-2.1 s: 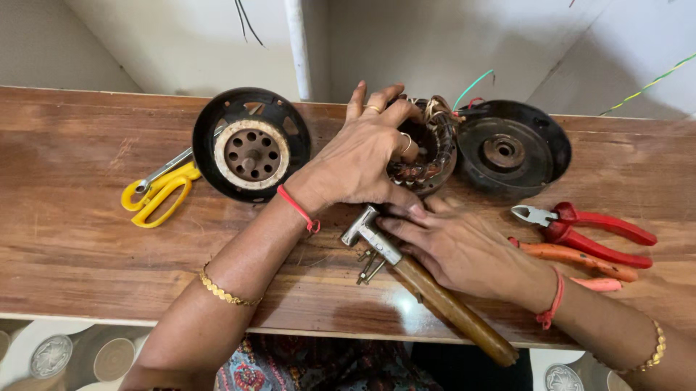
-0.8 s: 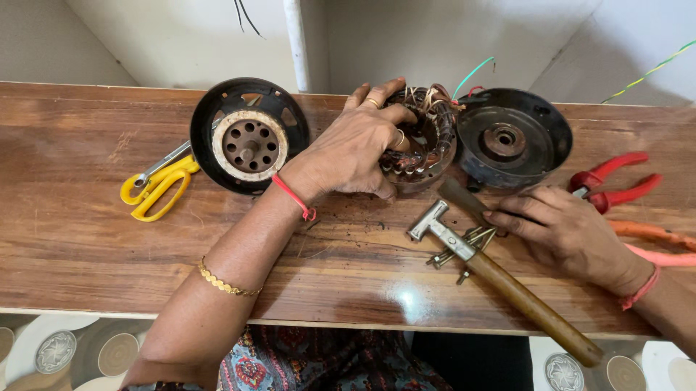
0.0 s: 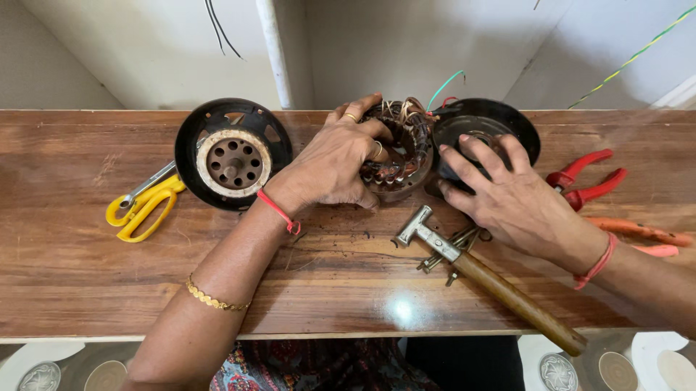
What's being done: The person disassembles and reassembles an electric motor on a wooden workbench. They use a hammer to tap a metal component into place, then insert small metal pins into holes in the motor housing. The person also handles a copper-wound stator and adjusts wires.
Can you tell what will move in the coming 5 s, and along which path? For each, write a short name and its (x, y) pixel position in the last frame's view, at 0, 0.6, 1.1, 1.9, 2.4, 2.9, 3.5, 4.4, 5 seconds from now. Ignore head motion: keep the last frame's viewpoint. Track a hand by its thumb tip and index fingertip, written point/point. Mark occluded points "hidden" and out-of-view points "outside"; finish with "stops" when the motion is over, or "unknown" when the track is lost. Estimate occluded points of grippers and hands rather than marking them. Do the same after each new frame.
hammer with wooden handle: (485, 278) (485, 278) (485, 278) (485, 278) (485, 278) (485, 278) (485, 278) (594, 253) (581, 260)
small black sleeve bushing: (479, 186) (512, 178) hidden hidden hidden hidden hidden hidden hidden
right hand: (480, 209)/(442, 184) (525, 196)/(512, 171) (521, 192)/(524, 163) (516, 195)/(524, 169) (485, 242)/(484, 223) (487, 240)/(486, 224) (509, 163)/(509, 151) (568, 258)/(549, 233) (501, 245)/(474, 209)

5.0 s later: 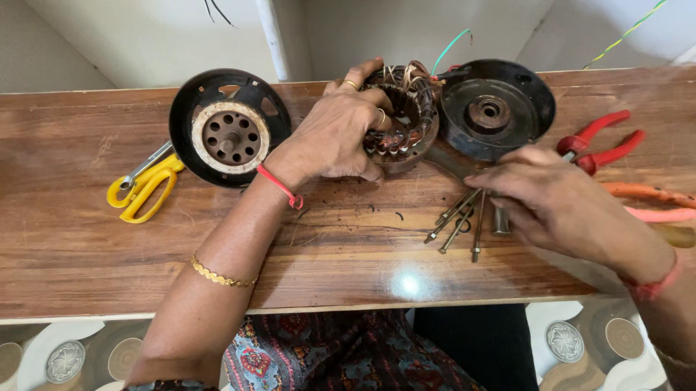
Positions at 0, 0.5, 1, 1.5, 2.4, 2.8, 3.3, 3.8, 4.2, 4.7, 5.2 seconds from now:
bunch of long bolts: (457, 215) (453, 219) (453, 205) (454, 177) (438, 173) stops
long bolt with nut: (480, 222) (480, 222) (480, 222) (460, 226) (464, 235) stops
black ring washer: (467, 211) (467, 211) (467, 211) (467, 211) (453, 210) (439, 210) hidden hidden hidden hidden hidden
thin black ring washer: (463, 226) (463, 226) (463, 226) (463, 226) (443, 219) (432, 220) (431, 217) (429, 219) (432, 218) (430, 222) (427, 223)
right hand: (507, 214)/(480, 179) (480, 216)/(454, 191) (477, 217)/(459, 188) (480, 198)/(476, 180) (456, 225)/(453, 199) (449, 221)/(444, 202) (437, 219)/(437, 205) (445, 223)/(433, 206) (438, 225)/(433, 209) (449, 197)/(434, 186) (433, 231)/(417, 218)

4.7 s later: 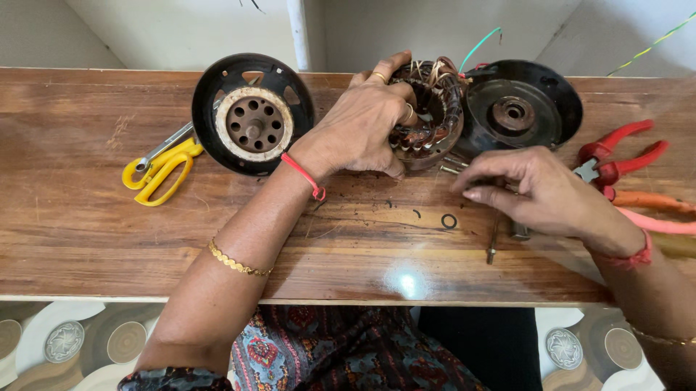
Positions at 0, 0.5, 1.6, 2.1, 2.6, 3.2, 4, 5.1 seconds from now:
thin black ring washer: (448, 222) (446, 222) (440, 202) (442, 198) (441, 200) (442, 205) hidden (453, 94)
left hand: (392, 178)/(412, 128) (390, 177)/(412, 130) (388, 177)/(413, 129) (389, 177)/(414, 128) (389, 178)/(414, 128) (387, 178)/(409, 130) (412, 184)/(432, 103) (451, 108)/(454, 112)
right hand: (469, 197)/(455, 185) (451, 230)/(435, 217) (450, 195)/(439, 184) (444, 212)/(434, 194) (447, 206)/(436, 189) (449, 212)/(450, 194) (515, 145)/(508, 129) (462, 105)/(472, 79)

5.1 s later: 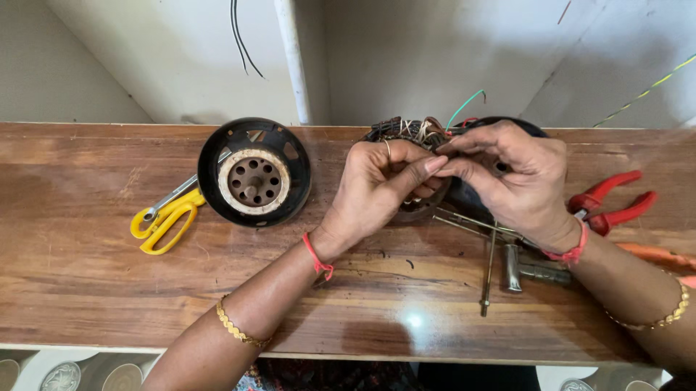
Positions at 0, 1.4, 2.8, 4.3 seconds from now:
black ring washer: (439, 154) (441, 162) (395, 130) hidden
thin black ring washer: (439, 154) (441, 162) (395, 130) hidden
left hand: (439, 166)/(442, 169) (434, 173)/(430, 155) (391, 138)/(388, 125) (244, 46)/(238, 33)
right hand: (448, 164)/(456, 141) (434, 177)/(447, 154) (488, 197)/(470, 175) (260, 202)/(251, 182)

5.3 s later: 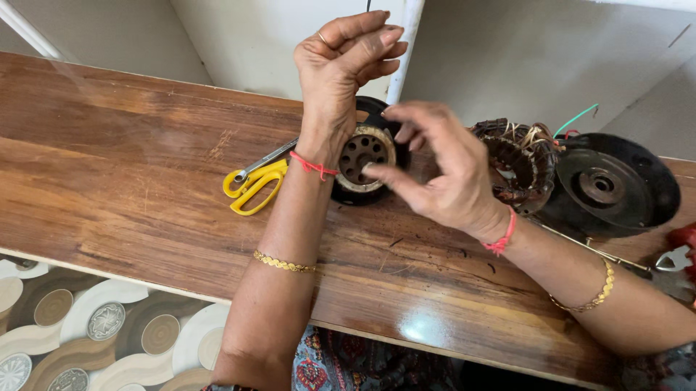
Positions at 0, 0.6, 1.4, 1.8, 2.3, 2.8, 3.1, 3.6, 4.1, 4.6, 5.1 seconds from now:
black ring washer: hidden (434, 94) (377, 160) (370, 165) (367, 164) (368, 166) (366, 168) (366, 167) (364, 164) (370, 164) hidden
thin black ring washer: hidden (434, 94) (377, 160) (370, 165) (367, 164) (368, 166) (366, 168) (366, 167) (364, 164) (370, 164) hidden
left hand: (386, 35)/(384, 17) (425, 88)/(436, 49) (385, 36)/(373, 11) (396, 88)/(382, 83) (394, 91)/(378, 87) stops
right hand: (373, 166)/(395, 110) (416, 102)/(439, 76) (375, 173)/(383, 147) (365, 181)/(368, 155) (362, 183)/(371, 160) (356, 182)/(372, 161) (360, 186)/(366, 160) (362, 184)/(365, 162) (355, 182)/(375, 160) (362, 191)/(366, 152) (366, 178)/(363, 160)

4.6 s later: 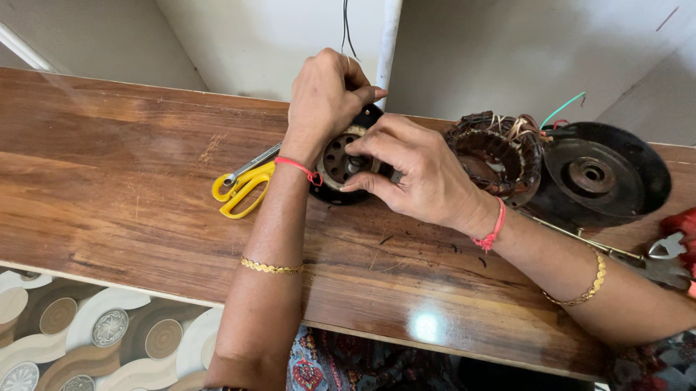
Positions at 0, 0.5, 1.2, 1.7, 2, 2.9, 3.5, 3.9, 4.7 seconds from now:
left hand: (379, 92)/(363, 91) (378, 92)/(362, 91) (378, 93)/(361, 92) (378, 92)/(360, 91) (379, 93)/(360, 91) (378, 92)/(360, 91) (376, 82)/(361, 80) (371, 188)/(356, 146) (356, 180)/(368, 153)
right hand: (349, 190)/(351, 152) (352, 177)/(348, 159) (350, 182)/(353, 165) (350, 187)/(351, 157) (348, 183)/(352, 157) (353, 175)/(358, 159) (353, 182)/(355, 159) (356, 191)/(366, 163) (356, 195)/(371, 165)

